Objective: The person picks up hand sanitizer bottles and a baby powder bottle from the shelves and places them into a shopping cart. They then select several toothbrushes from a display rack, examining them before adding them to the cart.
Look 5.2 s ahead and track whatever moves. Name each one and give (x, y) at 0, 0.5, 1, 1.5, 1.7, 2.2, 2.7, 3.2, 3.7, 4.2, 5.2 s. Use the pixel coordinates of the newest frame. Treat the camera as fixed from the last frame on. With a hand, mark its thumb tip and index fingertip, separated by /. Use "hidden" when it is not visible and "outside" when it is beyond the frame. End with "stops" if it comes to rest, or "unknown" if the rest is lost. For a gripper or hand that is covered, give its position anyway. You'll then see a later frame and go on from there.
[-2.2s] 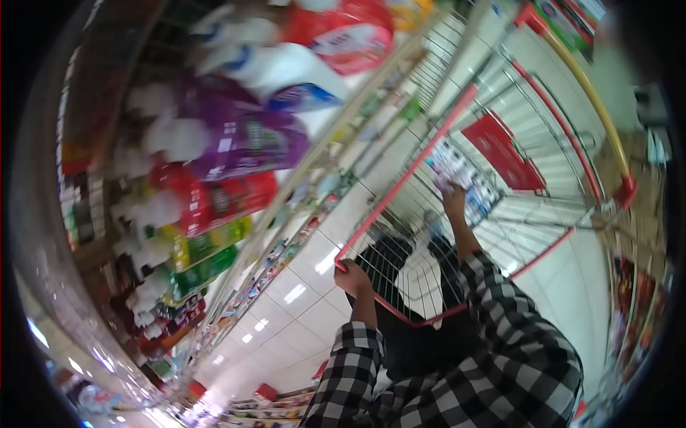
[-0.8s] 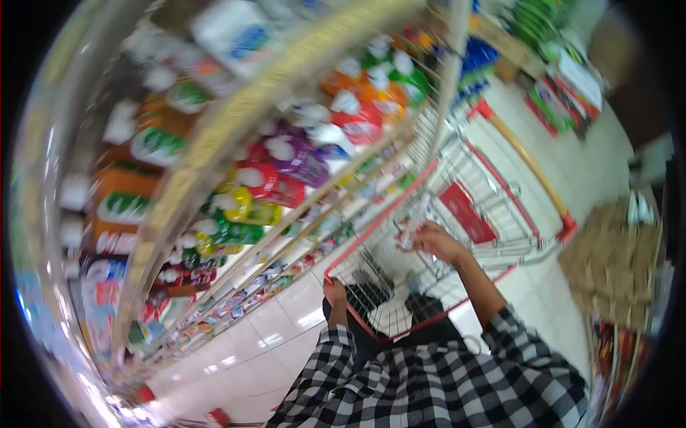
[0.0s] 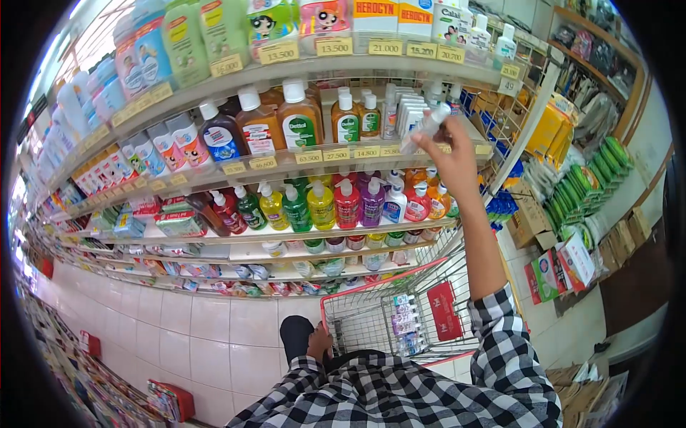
small clear spray bottle: (426, 127) (394, 115) (390, 115) (385, 117) (386, 117) (397, 108) stops
red-trimmed wire shopping cart: (405, 312) (405, 314) (409, 312) (408, 313) (407, 312) (408, 313) (422, 305) (437, 304) (432, 291) (434, 284) (436, 320)
left hand: (331, 335)/(321, 324) (340, 332)/(331, 321) (349, 335)/(341, 323) (349, 335)/(341, 322) (350, 335)/(341, 323) (349, 335)/(341, 323) (343, 333)/(330, 316) (340, 322)/(338, 323) (335, 319)/(333, 322) (335, 320)/(333, 322) (341, 338)/(341, 333)
right hand: (418, 139)/(428, 124) (389, 122)/(406, 105) (383, 127)/(400, 111) (378, 129)/(396, 112) (379, 130)/(397, 113) (380, 136)/(401, 114) (424, 342)/(430, 341) (423, 346)/(429, 353) (407, 336)/(420, 344) (412, 347)/(415, 353) (418, 322)/(419, 321)

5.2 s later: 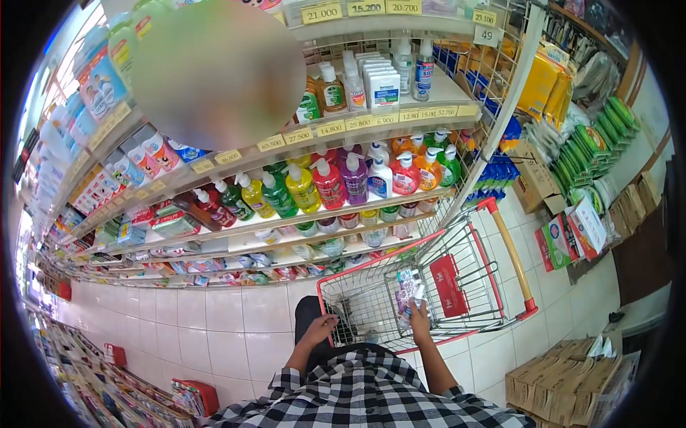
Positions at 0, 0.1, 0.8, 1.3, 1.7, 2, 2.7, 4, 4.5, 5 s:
white sanitizer spray bottle with blue label: (409, 300) (408, 303) (373, 291) (373, 292) (369, 290) (433, 143) (410, 79) (407, 78) (406, 80) (408, 75)
left hand: (334, 320)/(335, 316) (345, 322)/(345, 317) (380, 310)/(382, 299) (385, 320)/(384, 295) (380, 316)/(378, 291) (358, 323)/(356, 314) (334, 323)/(338, 320) (333, 318)/(336, 317) stops
right hand: (409, 302)/(411, 299) (403, 304)/(406, 299) (394, 269)/(384, 277) (384, 271)/(381, 272) (371, 275)/(381, 273) (440, 151)/(452, 133) (406, 64)/(418, 55) (400, 61)/(413, 53) (401, 60)/(415, 52) (450, 123)/(451, 131)

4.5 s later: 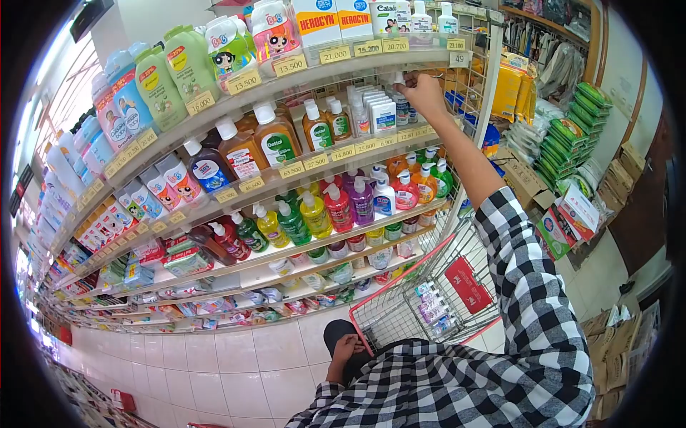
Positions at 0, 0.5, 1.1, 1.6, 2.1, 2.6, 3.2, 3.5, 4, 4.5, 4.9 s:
white sanitizer spray bottle with blue label: hidden hidden (448, 318) (448, 318) (445, 324) (438, 295) (489, 266) (500, 265) (509, 209) (427, 97) (413, 101)
red-trimmed wire shopping cart: (434, 295) (434, 295) (450, 283) (443, 291) (432, 295) (447, 280) (456, 285) (456, 286) (450, 288) (440, 287) (436, 287)
left hand: (356, 336)/(358, 336) (353, 334)/(355, 332) (365, 316)/(356, 314) (364, 314)/(356, 314) (367, 310)/(359, 310) (366, 306)/(360, 305) (365, 321)/(350, 323) (371, 344)/(360, 348) (372, 353)/(369, 356) (375, 353)/(372, 352) (374, 350)/(371, 350)
right hand: (396, 88)/(406, 80) (444, 134)/(445, 141) (440, 318)/(446, 325) (438, 322)/(443, 323) (435, 324)/(442, 329) (425, 306)/(436, 304) (485, 272)/(488, 258) (510, 254)/(497, 253) (503, 218)/(506, 199) (428, 103)/(435, 91) (413, 101)/(419, 88)

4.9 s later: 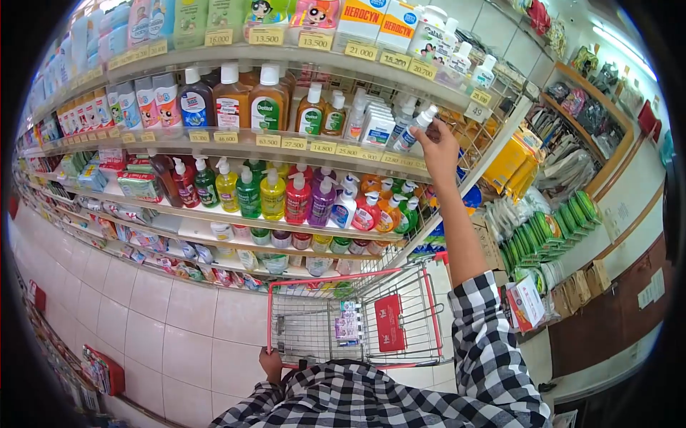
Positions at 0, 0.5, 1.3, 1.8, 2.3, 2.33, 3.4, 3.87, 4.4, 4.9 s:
white sanitizer spray bottle with blue label: (414, 129) (407, 129) (412, 144) stops
blue SOS sanitizer spray bottle: (354, 336) (354, 336) (354, 336) (354, 336) (354, 336) (354, 336) (357, 332) (362, 322) (364, 326) (391, 347)
red-trimmed wire shopping cart: (356, 317) (355, 317) (354, 315) (355, 320) (355, 327) (353, 328) (354, 337) (355, 324) stops
left hand: (274, 350)/(272, 349) (275, 345)/(271, 344) (275, 344)/(272, 343) (274, 337)/(263, 321) (320, 334)/(322, 326) (320, 335)/(322, 328) (352, 344)/(346, 340) (354, 341)/(355, 328) (359, 345)/(358, 330) (376, 363)/(379, 348)
right hand: (413, 129)/(426, 121) (406, 128)/(420, 119) (416, 143)/(425, 137) (431, 322)/(451, 305) (426, 329)/(438, 329) (425, 328)/(438, 329) (425, 326)/(437, 330) (432, 336)/(442, 335) (434, 342)/(445, 335) (399, 345)/(393, 340)

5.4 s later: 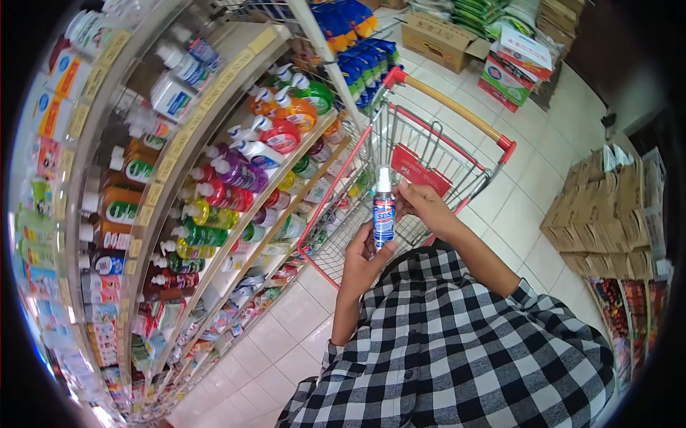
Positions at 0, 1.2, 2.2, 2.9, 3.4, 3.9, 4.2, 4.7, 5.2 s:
blue SOS sanitizer spray bottle: (383, 214) (200, 43) (166, 44) stops
white powder bottle with purple label: (397, 211) (397, 211) (397, 211) (397, 211) (389, 216) (386, 227) hidden hidden hidden
red-trimmed wire shopping cart: (391, 198) (391, 198) (391, 198) (398, 210) (388, 214) (384, 208) (378, 198) (377, 182) (377, 182)
left hand: (395, 245)/(383, 219) (340, 307)/(326, 297) (347, 300)/(335, 291) (373, 258)/(371, 250) (387, 222)/(386, 212) (392, 225)/(381, 215) (396, 219)/(389, 209) (465, 162)/(445, 151) (503, 124)/(485, 112)
right hand: (401, 183)/(387, 199) (194, 53)/(201, 25) (216, 53)/(219, 19) (449, 143)/(468, 112) (436, 138)/(460, 109) (432, 137)/(457, 112) (437, 133)/(459, 107) (551, 117)/(532, 120) (581, 204)/(579, 215)

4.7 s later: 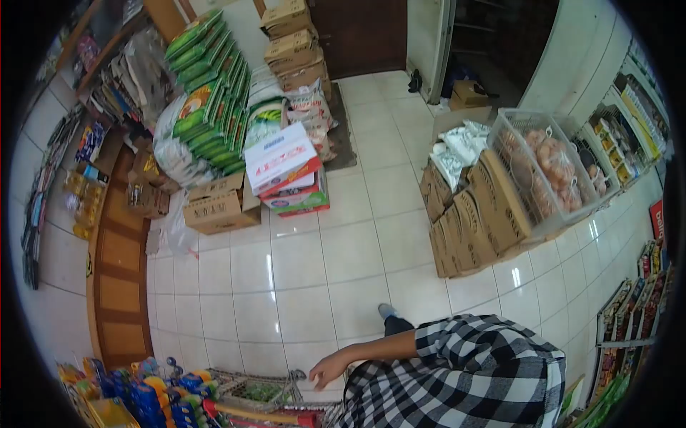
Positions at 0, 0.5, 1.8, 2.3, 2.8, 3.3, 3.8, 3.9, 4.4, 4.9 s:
left hand: (308, 412)/(292, 411) (301, 382)/(283, 382) outside outside outside outside stops
right hand: (320, 392)/(314, 380) (441, 279)/(447, 284) outside outside unknown

